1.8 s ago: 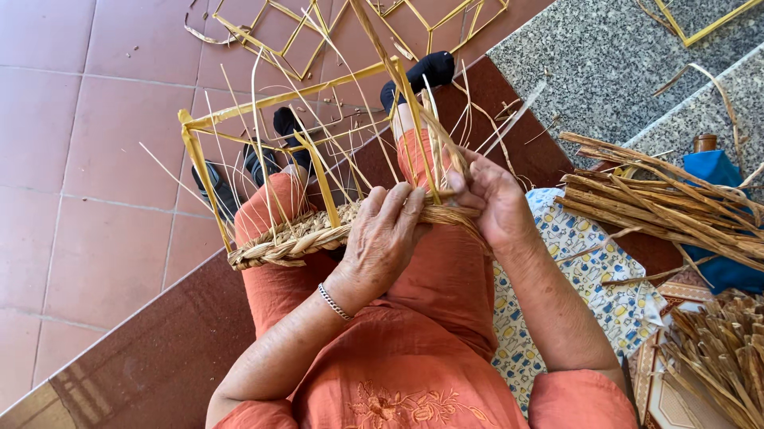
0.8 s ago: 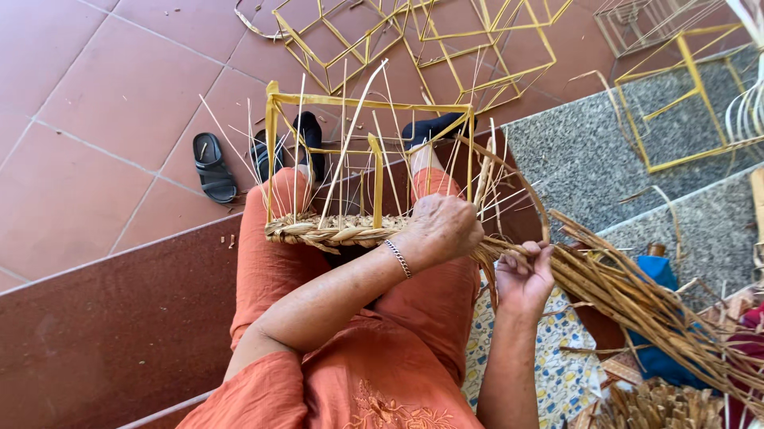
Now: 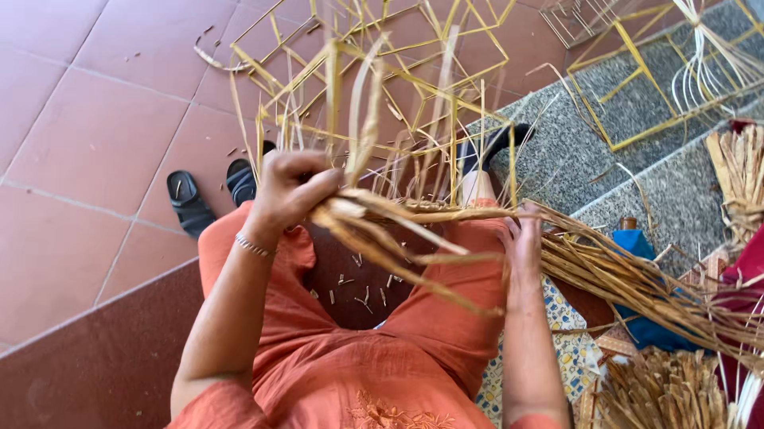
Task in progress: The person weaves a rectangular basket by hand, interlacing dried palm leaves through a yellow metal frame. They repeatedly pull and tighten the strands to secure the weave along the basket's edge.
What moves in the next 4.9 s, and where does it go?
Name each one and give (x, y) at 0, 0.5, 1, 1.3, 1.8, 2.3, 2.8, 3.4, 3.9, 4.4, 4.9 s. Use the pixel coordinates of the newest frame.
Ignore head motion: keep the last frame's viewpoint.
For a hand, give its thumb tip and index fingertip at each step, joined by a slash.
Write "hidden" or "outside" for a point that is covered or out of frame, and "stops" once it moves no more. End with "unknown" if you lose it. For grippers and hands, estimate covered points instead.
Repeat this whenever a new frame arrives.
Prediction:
yellow-framed rectangular woven basket: (388, 161) (382, 173) (378, 178) (366, 168) (366, 168) (361, 165) (359, 163) (352, 164) (360, 167) (362, 168) (374, 176)
left hand: (336, 173)/(327, 182) (270, 220)/(269, 223) (274, 248)/(281, 220) (285, 251)/(285, 224) (285, 218)/(297, 226) (284, 229)/(280, 220) (293, 222)/(284, 210) (302, 231)/(296, 224) (284, 228)/(285, 222) (296, 236)/(291, 225) (306, 224)/(296, 221)
right hand: (544, 197)/(522, 190) (485, 184)/(484, 178) (493, 182)/(511, 169) (325, 237)/(323, 224) (307, 261)/(305, 248) (293, 222)/(301, 197) (287, 249)/(281, 235) (370, 211)/(383, 189) (323, 232)/(321, 219) (319, 245)/(325, 220) (321, 245)/(331, 247)

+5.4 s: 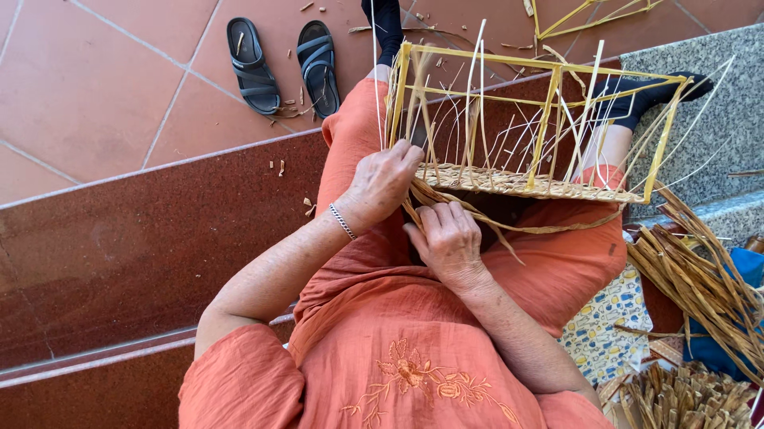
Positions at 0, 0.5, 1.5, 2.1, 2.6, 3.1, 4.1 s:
left hand: (412, 165)/(416, 153) (415, 173)/(420, 170) (424, 187)/(431, 171) (426, 171)/(416, 163) (435, 185)/(439, 167) (467, 180)/(470, 170) (441, 173)/(441, 170)
right hand: (406, 224)/(422, 210) (453, 196)/(458, 184) (464, 182)/(471, 175) (446, 200)/(464, 208) (496, 218)/(503, 211) (494, 177)/(499, 177) (508, 187)/(513, 170)

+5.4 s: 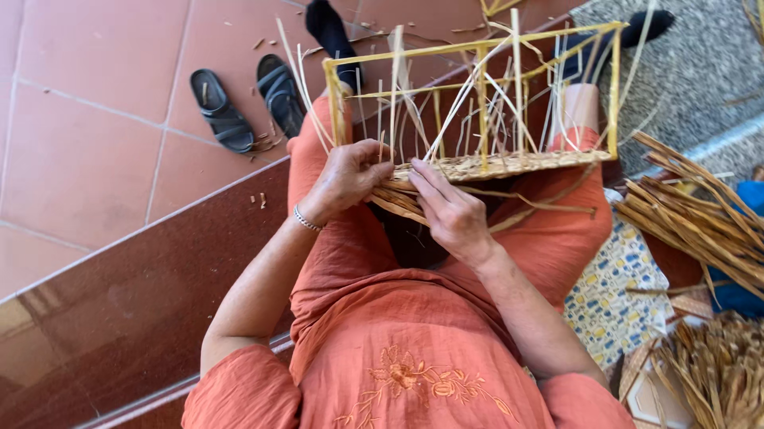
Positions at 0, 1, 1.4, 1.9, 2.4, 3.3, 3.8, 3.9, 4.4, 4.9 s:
left hand: (390, 164)/(391, 152) (375, 189)/(369, 163) (359, 187)/(353, 168) (338, 175)/(332, 169) (388, 176)/(386, 165) (395, 191)/(392, 168) (381, 184)/(380, 168) (386, 197)/(381, 175) (379, 180)/(377, 173) (383, 182)/(376, 171)
right hand: (420, 198)/(412, 175) (428, 190)/(434, 184) (434, 180)/(440, 176) (437, 168)/(449, 170) (433, 170)/(452, 168) (414, 178)/(440, 179) (441, 169)/(453, 169) (441, 170)/(451, 170) (433, 152)/(448, 156) (435, 169)/(449, 167)

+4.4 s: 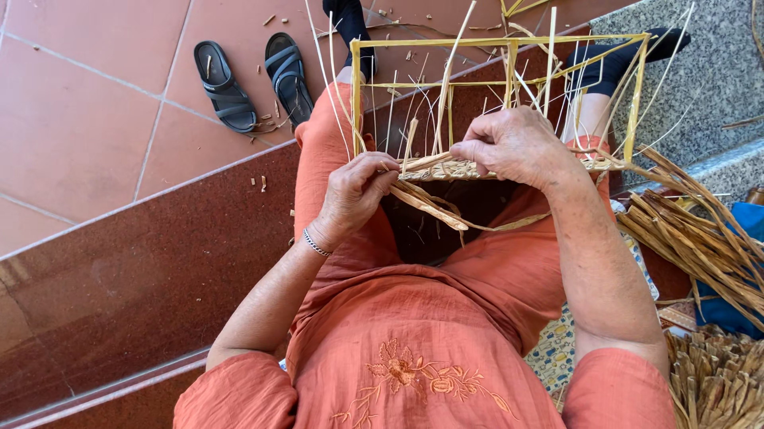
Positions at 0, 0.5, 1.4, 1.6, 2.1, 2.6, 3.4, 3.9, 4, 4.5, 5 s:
yellow-framed rectangular woven basket: (495, 117) (496, 108) (493, 114) (499, 121) (473, 144) (488, 131) (496, 114) stops
long dried palm leaf strand: hidden hidden hidden hidden (718, 281) (678, 254) (552, 178) (557, 214) (557, 215) (521, 191) (532, 191)
left hand: (395, 174)/(394, 167) (399, 177)/(394, 165) (399, 155)/(390, 153) (396, 165)/(389, 165) (378, 185)/(377, 170) (385, 185)/(384, 175) (391, 198)/(394, 191) (397, 161)/(387, 135) (399, 162)/(384, 119) (401, 163)/(393, 120) (403, 163)/(396, 119)
right hand: (455, 150)/(468, 156) (452, 168)/(466, 167) (417, 192)/(421, 212) (428, 207)/(430, 213) (642, 230)/(651, 225) (639, 218)/(642, 213) (407, 174)/(418, 174) (414, 191)/(418, 183) (415, 193)/(421, 182) (416, 208)/(418, 192) (426, 187)/(432, 172)

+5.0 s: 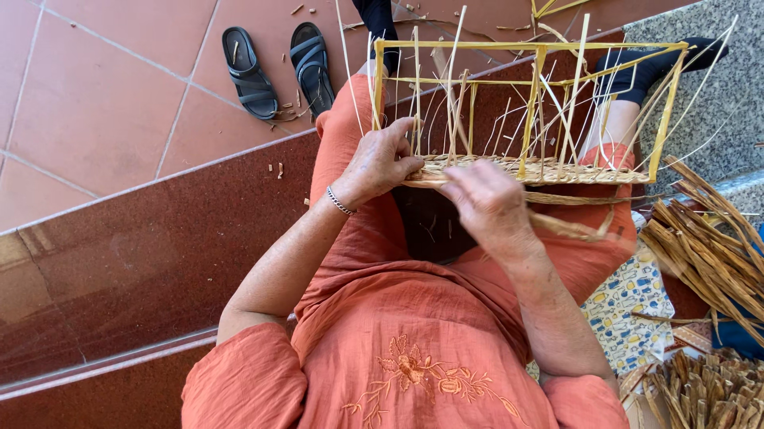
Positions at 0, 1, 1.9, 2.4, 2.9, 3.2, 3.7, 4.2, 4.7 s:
yellow-framed rectangular woven basket: (519, 122) (524, 119) (522, 120) (516, 130) (510, 131) (517, 133) (509, 134) (516, 124) (507, 130)
long dried palm leaf strand: (549, 199) (567, 201) (579, 204) (600, 223) (621, 227) (638, 233) (626, 230) (516, 228) (576, 258)
left hand: (420, 162)/(415, 117) (441, 163)/(436, 161) (444, 200)/(451, 179) (437, 211)/(449, 191) (440, 201)/(461, 176) (433, 208)/(440, 198) (427, 177)/(417, 174) (441, 161)/(427, 155) (436, 170)/(421, 155)
right hand: (441, 188)/(448, 173) (465, 191)/(455, 166) (466, 196)/(458, 162) (464, 199)/(463, 199) (454, 202)/(471, 209) (448, 198)/(473, 199) (444, 204)/(462, 214) (527, 246)/(529, 243) (641, 284)/(641, 284)

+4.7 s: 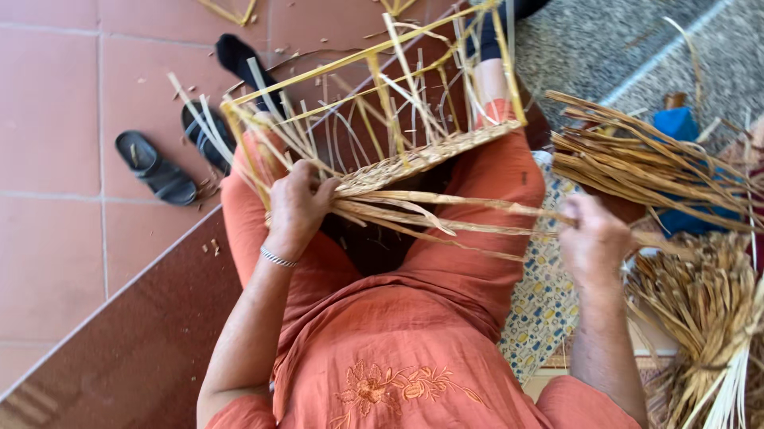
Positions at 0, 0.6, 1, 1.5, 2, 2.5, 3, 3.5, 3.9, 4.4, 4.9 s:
yellow-framed rectangular woven basket: (382, 119) (378, 123) (378, 129) (382, 119) (378, 121) (378, 112) (373, 104) (379, 109) stops
long dried palm leaf strand: (489, 204) (455, 211) (460, 201) (456, 195) (479, 218) (474, 206) (474, 159) (486, 149) (470, 135) (419, 95) (399, 86)
left hand: (337, 180)/(318, 172) (329, 187)/(309, 182) (334, 183)/(334, 175) (333, 199)/(340, 177) (353, 212)/(355, 194) (362, 206)/(360, 183) (360, 207)/(370, 193) (354, 209)/(356, 195) (355, 201)/(357, 182) (344, 185)/(340, 179) (331, 187)/(324, 184)
right hand: (560, 201)/(562, 201) (374, 266)/(385, 231) (355, 241)/(363, 207) (361, 209)/(372, 208) (357, 203)/(361, 201) (371, 204)/(385, 203) (379, 188)/(391, 174) (371, 177)/(386, 163) (420, 196)/(424, 179) (411, 158)/(418, 149) (355, 191)/(367, 164)

